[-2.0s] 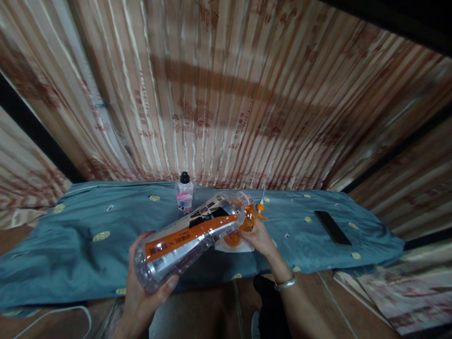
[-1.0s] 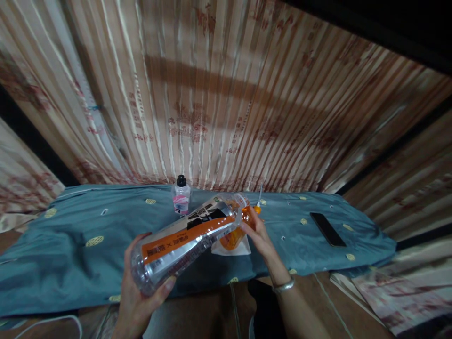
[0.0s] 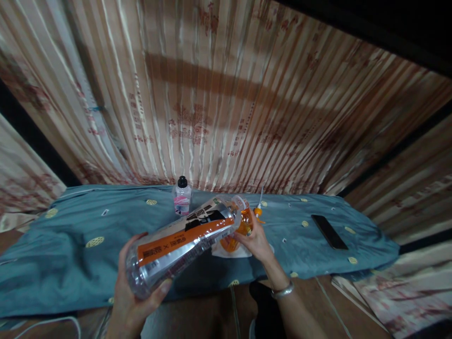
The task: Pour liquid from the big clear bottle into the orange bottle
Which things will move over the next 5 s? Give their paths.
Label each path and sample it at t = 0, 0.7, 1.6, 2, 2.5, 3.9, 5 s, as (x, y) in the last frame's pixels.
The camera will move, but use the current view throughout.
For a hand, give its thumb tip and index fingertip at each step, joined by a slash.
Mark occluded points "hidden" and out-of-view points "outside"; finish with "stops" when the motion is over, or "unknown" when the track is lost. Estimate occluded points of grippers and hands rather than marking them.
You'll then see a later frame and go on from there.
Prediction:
right hand: (223, 232)/(235, 203) (226, 231)/(237, 210) (226, 231)/(234, 210) (226, 231)/(234, 210) (227, 231)/(234, 208) (226, 229)/(235, 212) (226, 229)/(236, 214)

